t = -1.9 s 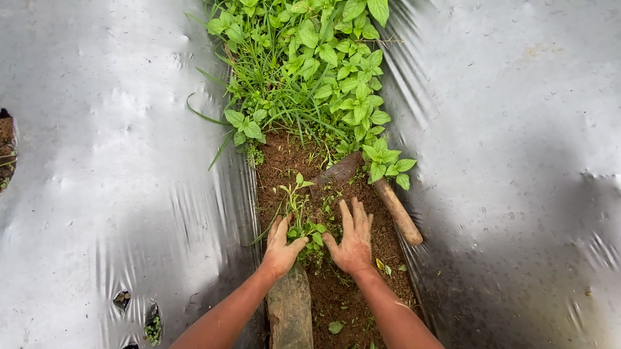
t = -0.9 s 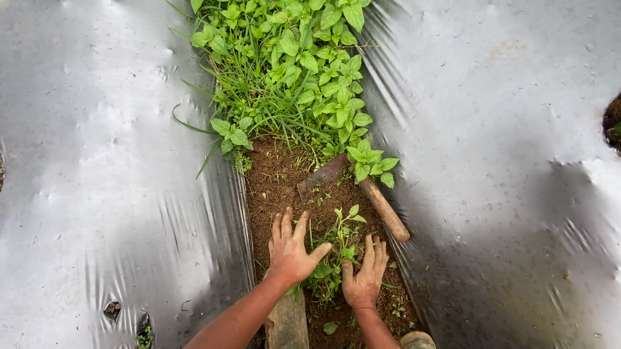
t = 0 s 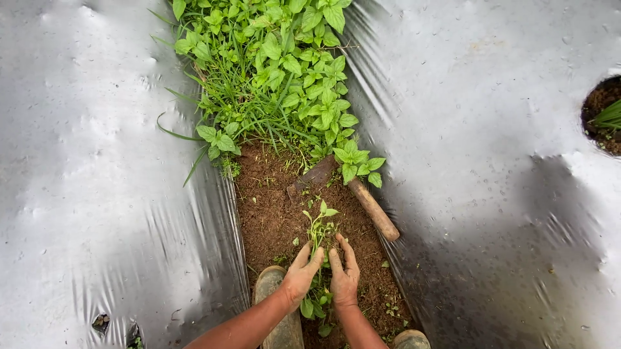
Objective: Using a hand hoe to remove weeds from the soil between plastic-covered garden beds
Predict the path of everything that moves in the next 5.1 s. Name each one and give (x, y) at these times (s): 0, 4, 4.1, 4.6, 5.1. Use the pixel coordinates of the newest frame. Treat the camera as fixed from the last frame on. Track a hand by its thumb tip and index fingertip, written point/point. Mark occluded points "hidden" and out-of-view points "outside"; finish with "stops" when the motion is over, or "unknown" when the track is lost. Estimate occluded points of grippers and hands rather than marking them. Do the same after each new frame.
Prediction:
left hand: (321, 250)/(308, 241) outside outside (355, 239)/(364, 200) (367, 169)/(354, 156)
right hand: (333, 251)/(340, 235) outside outside (388, 247)/(396, 229) (355, 216)/(365, 205)

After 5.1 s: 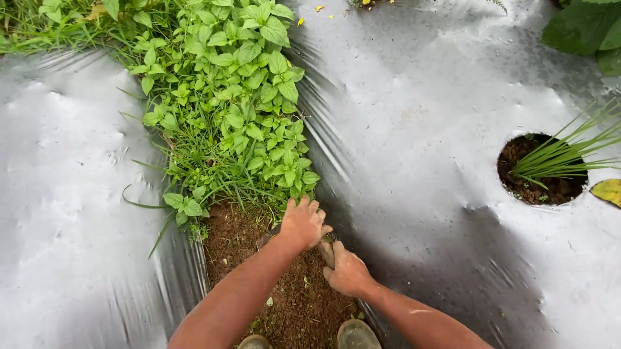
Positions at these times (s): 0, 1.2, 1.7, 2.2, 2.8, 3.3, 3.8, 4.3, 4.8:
hand hoe with wooden handle: (325, 248) (286, 218) (287, 222) (288, 225) (294, 258) (297, 251) (288, 239) (291, 266) (302, 253)
clump of leafy green weeds: hidden (284, 222) (284, 227) (271, 233) (263, 268) (244, 312) stops
left hand: (332, 225)/(320, 212) (294, 245)/(289, 248) (293, 246)/(289, 250) (282, 255)/(289, 251) (276, 277)/(284, 274) (260, 280)/(263, 282) (250, 282)/(251, 284) (255, 292)/(253, 293) (258, 295)/(254, 296)
right hand: (326, 271)/(334, 258) (315, 250)/(326, 243) (323, 256)/(332, 247) (323, 259)/(331, 255) (334, 289)/(342, 284) (329, 280)/(336, 274) (316, 274)/(323, 267) (332, 286)/(338, 278) (330, 280)/(336, 272)

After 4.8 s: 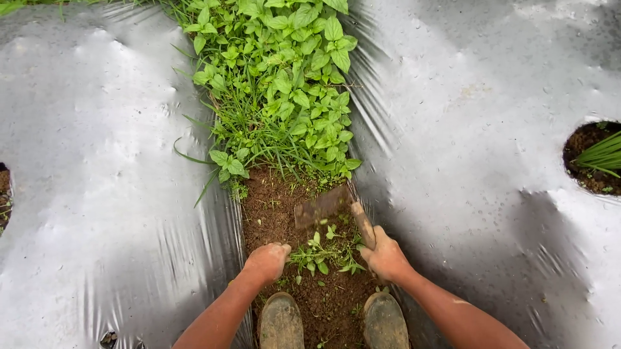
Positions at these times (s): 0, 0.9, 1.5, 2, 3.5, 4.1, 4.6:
hand hoe with wooden handle: (357, 210) (349, 196) (359, 212) (353, 199) (381, 246) (426, 249) (424, 242)
clump of leafy green weeds: (318, 256) (318, 256) (318, 256) (318, 256) (318, 256) (318, 256) (379, 286)
left hand: (288, 258)/(283, 259) (287, 261)/(284, 262) (289, 263)/(286, 263) (289, 267)/(285, 267) (281, 276)/(286, 279) (312, 304)/(356, 280) (335, 265)/(359, 256)
right hand: (363, 250)/(369, 243) (350, 242)/(356, 234) (367, 251)/(372, 244) (353, 240)/(359, 234) (394, 288)/(408, 282) (421, 298)/(435, 287) (422, 287)/(436, 277)

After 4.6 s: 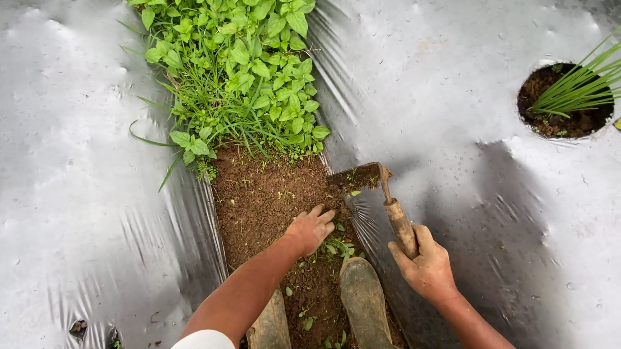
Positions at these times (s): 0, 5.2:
hand hoe with wooden handle: (393, 207) (274, 173)
left hand: (309, 238)/(333, 228) (142, 252)/(154, 249)
right hand: (392, 250)/(405, 240) (317, 178)/(320, 167)

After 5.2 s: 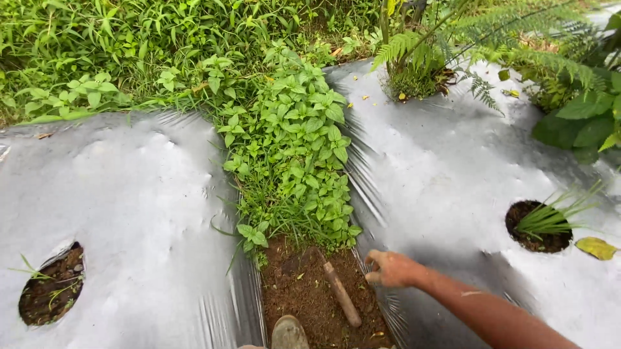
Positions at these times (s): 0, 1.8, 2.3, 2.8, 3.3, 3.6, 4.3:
hand hoe with wooden handle: (329, 269) hidden hidden (340, 266) (351, 232) (389, 215) (370, 202)
left hand: (224, 336)/(228, 334) (318, 228)/(324, 223) (309, 236)/(313, 233) (302, 230)/(310, 230) (299, 229)/(308, 226) (307, 233)/(312, 227) (324, 240)/(333, 229)

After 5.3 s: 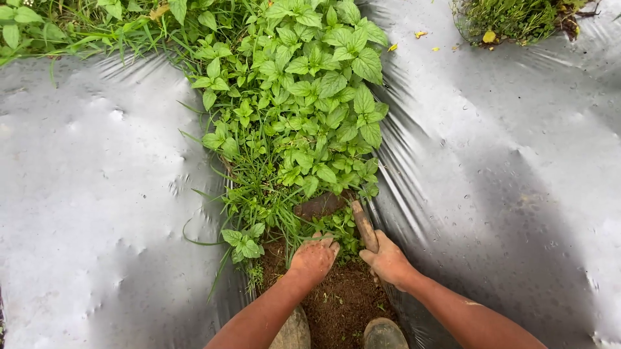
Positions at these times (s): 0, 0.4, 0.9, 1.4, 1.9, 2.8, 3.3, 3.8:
hand hoe with wooden handle: (356, 208) (354, 208) (365, 205) (364, 228) (371, 218) (370, 253) (368, 276) (377, 259)
clump of small green weeds: (339, 230) (338, 230) (346, 231) (345, 237) (352, 244) (339, 262) (336, 296) (344, 281)
left hand: (316, 262)/(331, 248) (320, 256)/(330, 250) (309, 262)/(332, 246) (311, 260)/(331, 250) (320, 259)/(323, 260) (282, 279)/(297, 271) (273, 272)/(287, 266) (315, 280)/(327, 276)
right hand: (362, 252)/(367, 248) (364, 252)/(369, 248) (366, 253)/(370, 243) (368, 277)/(370, 267) (374, 269)/(377, 263) (381, 303)/(384, 299) (384, 327)/(391, 321) (380, 308)/(387, 307)

